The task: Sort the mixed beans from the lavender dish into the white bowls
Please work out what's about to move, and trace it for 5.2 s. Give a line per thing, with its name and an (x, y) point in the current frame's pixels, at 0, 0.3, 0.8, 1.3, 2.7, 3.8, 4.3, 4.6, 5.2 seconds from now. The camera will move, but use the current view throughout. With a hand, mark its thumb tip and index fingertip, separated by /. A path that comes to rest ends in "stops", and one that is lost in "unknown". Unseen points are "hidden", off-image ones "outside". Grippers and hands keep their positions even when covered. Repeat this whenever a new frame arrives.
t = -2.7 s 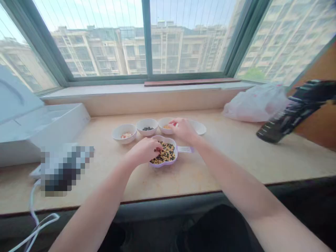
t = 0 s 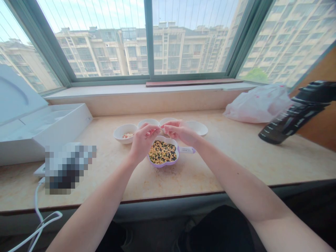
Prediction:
yellow soybean: (159, 130) (161, 132) (171, 123) (175, 122) hidden hidden hidden hidden hidden
black bean: hidden hidden hidden hidden hidden (168, 143) (155, 122) (148, 121) (164, 134)
left hand: (159, 129)/(161, 131) (160, 132)/(162, 133) (158, 138)/(159, 141) (155, 145)/(161, 148) (159, 151)/(161, 155) (165, 145)/(169, 148) (156, 122)/(157, 124) (148, 113)/(151, 125) (169, 137)/(163, 138)
right hand: (163, 128)/(161, 132) (161, 133)/(164, 139) (169, 123)/(169, 125) (176, 123)/(174, 124) (168, 127)/(166, 129) (167, 129)/(167, 131) stops

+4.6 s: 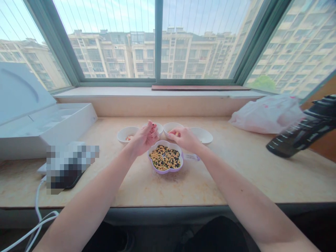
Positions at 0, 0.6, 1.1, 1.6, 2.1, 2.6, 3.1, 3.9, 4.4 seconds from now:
black bean: (153, 125) (168, 140) (160, 131) (152, 127) hidden hidden hidden hidden hidden
yellow soybean: hidden hidden hidden hidden hidden (158, 154) (158, 149) (165, 135) (169, 130)
left hand: (153, 118)/(155, 130) (173, 143)/(166, 143) (162, 133)/(160, 133) (153, 130)/(155, 126) (158, 140)/(160, 142) stops
right hand: (169, 135)/(168, 138) (170, 135)/(169, 138) (170, 135)/(169, 138) (169, 140)/(168, 142) (160, 159)/(155, 160) (161, 158)/(158, 161) (162, 152)/(156, 154) (166, 139)/(163, 135) (168, 133)/(168, 133)

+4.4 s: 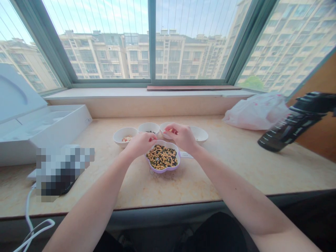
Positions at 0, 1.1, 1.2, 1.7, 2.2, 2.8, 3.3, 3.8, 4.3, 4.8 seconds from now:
yellow soybean: (165, 130) (172, 125) (171, 127) hidden hidden hidden hidden hidden hidden hidden
yellow soybean: hidden hidden hidden hidden hidden (162, 153) (161, 145) (142, 119) (142, 119) (159, 130)
left hand: (156, 141)/(157, 144) (157, 143)/(157, 146) (156, 143)/(157, 147) (155, 148)/(158, 152) (158, 155)/(159, 161) (159, 153)/(159, 161) (161, 148)/(160, 149) (140, 112)/(147, 122) (142, 112)/(146, 122) (159, 129)/(156, 130)
right hand: (164, 132)/(164, 133) (169, 124)/(173, 126) (171, 127)/(173, 128) (176, 128)/(172, 127) (172, 129)/(170, 129) (171, 131)/(169, 130) (170, 131)/(168, 130) (170, 131)/(168, 131) (169, 130)/(167, 130) (167, 131)/(165, 132)

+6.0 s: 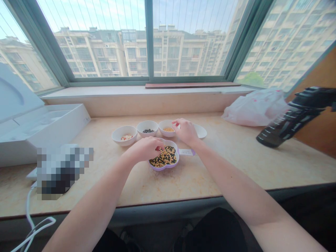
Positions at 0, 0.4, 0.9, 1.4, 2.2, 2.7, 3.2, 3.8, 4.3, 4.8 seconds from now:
small green mung bean: hidden hidden hidden (160, 152) (150, 123) (152, 125) (154, 125) (155, 127) (156, 130) (158, 131)
left hand: (158, 151)/(160, 157) (152, 152)/(153, 158) (157, 152)/(160, 157) (160, 152)/(158, 157) (152, 120)/(150, 128) (155, 124)/(151, 129) (158, 126)/(155, 128) (154, 127)/(155, 127) (158, 130)/(158, 131) (159, 130)/(159, 132)
right hand: (173, 126)/(171, 125) (173, 127)/(169, 126) (169, 128)/(168, 128) (169, 129)/(167, 128) (167, 129)/(166, 129) (164, 132)/(165, 134) (158, 142)/(161, 145) (159, 141)/(162, 144) (158, 138)/(156, 138) (160, 136)/(158, 135)

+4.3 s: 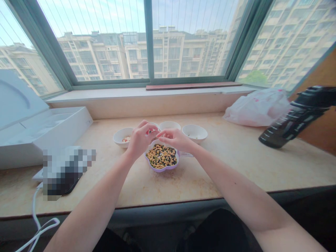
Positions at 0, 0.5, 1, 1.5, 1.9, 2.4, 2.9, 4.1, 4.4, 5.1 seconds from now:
small green mung bean: (157, 132) (159, 132) (161, 133) (178, 119) (192, 119) (190, 127) hidden hidden hidden hidden
yellow soybean: hidden hidden hidden hidden hidden hidden (165, 155) (148, 121) (156, 126) (162, 133)
left hand: (159, 132)/(159, 133) (160, 132)/(160, 133) (163, 135)/(164, 136) (162, 149)/(165, 151) (160, 155)/(166, 160) (160, 154)/(164, 160) (162, 155)/(163, 161) (148, 120)/(148, 123) (157, 128)/(157, 130) (161, 134)/(163, 136)
right hand: (158, 140)/(157, 139) (161, 137)/(158, 137) (161, 135)/(160, 138) (178, 120)/(177, 122) (193, 119)/(193, 121) (193, 130)/(190, 129) (183, 125)/(182, 126) (170, 129)/(169, 130) (164, 134)/(161, 134) (162, 134)/(165, 139)

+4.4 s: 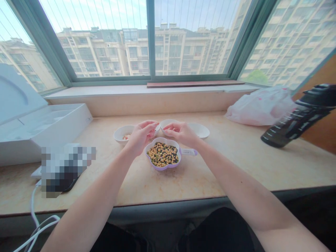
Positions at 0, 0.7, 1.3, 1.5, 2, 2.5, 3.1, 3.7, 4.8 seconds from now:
yellow soybean: (158, 124) (164, 131) (173, 123) (176, 123) hidden hidden hidden hidden hidden
black bean: hidden hidden hidden hidden hidden (168, 157) (167, 149) (142, 116) (157, 127)
left hand: (159, 126)/(158, 128) (163, 132)/(164, 135) (162, 136)/(164, 138) (164, 149)/(166, 152) (162, 155)/(166, 160) (164, 158)/(165, 164) (165, 152)/(164, 154) (143, 110)/(145, 123) (157, 128)/(157, 128)
right hand: (165, 132)/(163, 133) (164, 133)/(167, 138) (172, 124)/(170, 125) (177, 125)/(175, 126) (177, 125)/(175, 126) (172, 127)/(171, 129) (169, 130)/(167, 132) (166, 132)/(165, 134) (166, 134)/(164, 136)

